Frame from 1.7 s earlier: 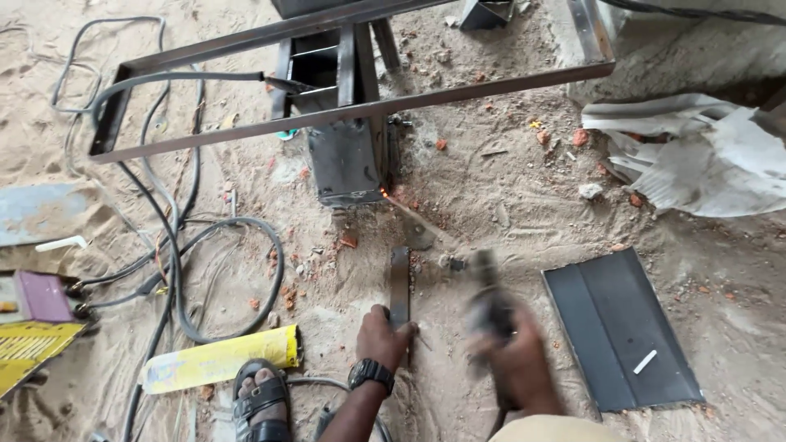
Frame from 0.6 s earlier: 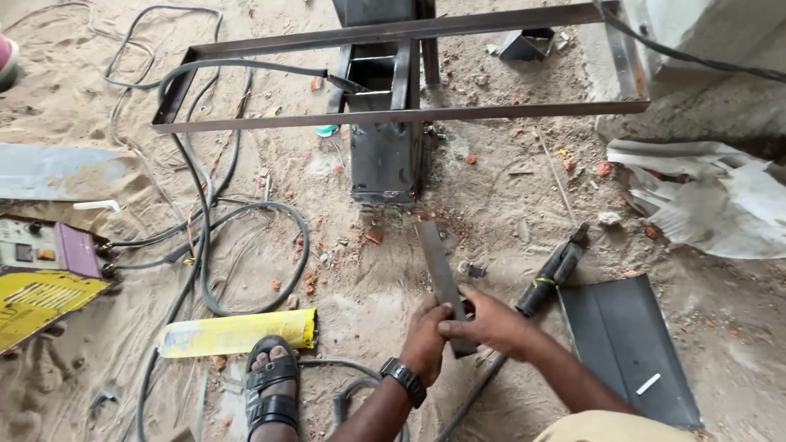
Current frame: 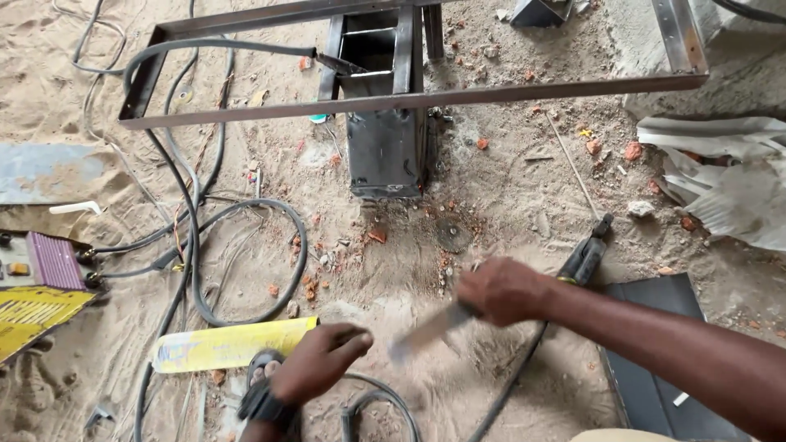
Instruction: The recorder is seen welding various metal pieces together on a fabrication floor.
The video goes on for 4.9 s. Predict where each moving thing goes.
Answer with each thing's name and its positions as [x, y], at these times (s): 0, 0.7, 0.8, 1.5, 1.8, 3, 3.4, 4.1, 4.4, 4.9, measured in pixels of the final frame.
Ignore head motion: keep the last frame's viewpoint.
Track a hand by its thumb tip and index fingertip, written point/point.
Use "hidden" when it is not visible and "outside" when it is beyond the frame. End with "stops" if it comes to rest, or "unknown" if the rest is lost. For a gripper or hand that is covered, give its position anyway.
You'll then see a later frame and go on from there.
flat rusty metal bar: [445, 322] [441, 209] [451, 197] [441, 320] [453, 210] [435, 333] [441, 326] [447, 195] [442, 309] [448, 299]
left hand: [370, 341]/[369, 342] [285, 349]/[291, 348] [285, 349]/[291, 344] [290, 351]/[290, 352] [289, 352]/[290, 349] [303, 360]/[307, 362] [311, 357]/[310, 359] [308, 354]/[307, 356] [301, 342]/[302, 342] [318, 336]/[315, 338]
right hand: [466, 284]/[477, 283] [469, 237]/[466, 238] [475, 198]/[480, 197] [475, 273]/[471, 277] [484, 219]/[486, 217] [469, 282]/[463, 282] [476, 282]/[466, 283] [469, 211]/[473, 216] [471, 266]/[472, 267] [482, 202]/[486, 204]

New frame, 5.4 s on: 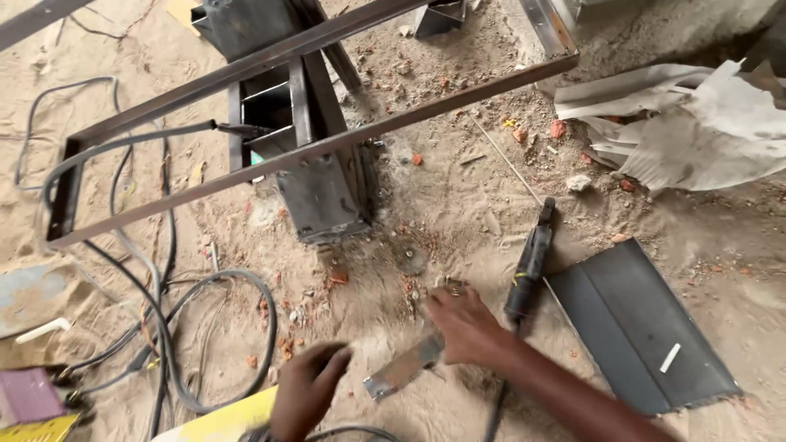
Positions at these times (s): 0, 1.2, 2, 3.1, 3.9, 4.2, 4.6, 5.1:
black welding electrode holder with rod: [532, 260] [526, 395] [491, 386] [482, 370] [480, 378] stops
flat rusty metal bar: [415, 361] [437, 396] stops
left hand: [344, 354]/[343, 348] [517, 399]/[514, 384] [481, 379]/[494, 395] [468, 370]/[480, 384] [468, 382]/[478, 389] [465, 378]/[479, 388] [469, 385]/[478, 393] [465, 379]/[476, 388]
right hand: [433, 354]/[435, 302] [524, 428]/[513, 376] [469, 438]/[477, 374] [454, 412]/[470, 363] [448, 422]/[469, 372] [446, 425]/[471, 371] [451, 422]/[470, 370] [451, 418]/[473, 366]

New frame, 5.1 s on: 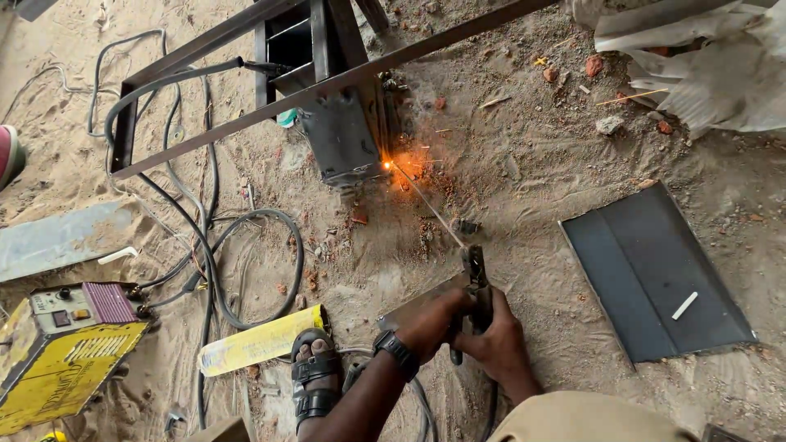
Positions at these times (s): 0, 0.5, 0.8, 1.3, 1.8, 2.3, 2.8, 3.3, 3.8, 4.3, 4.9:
left hand: [466, 301]/[476, 311] [467, 301]/[478, 308] [465, 297]/[478, 310] [468, 299]/[478, 305] [467, 295]/[479, 304] [465, 294]/[479, 306] [465, 294]/[478, 302] [463, 293]/[478, 303] [466, 294]/[480, 294] [463, 292]/[478, 299] [465, 297]/[476, 304]

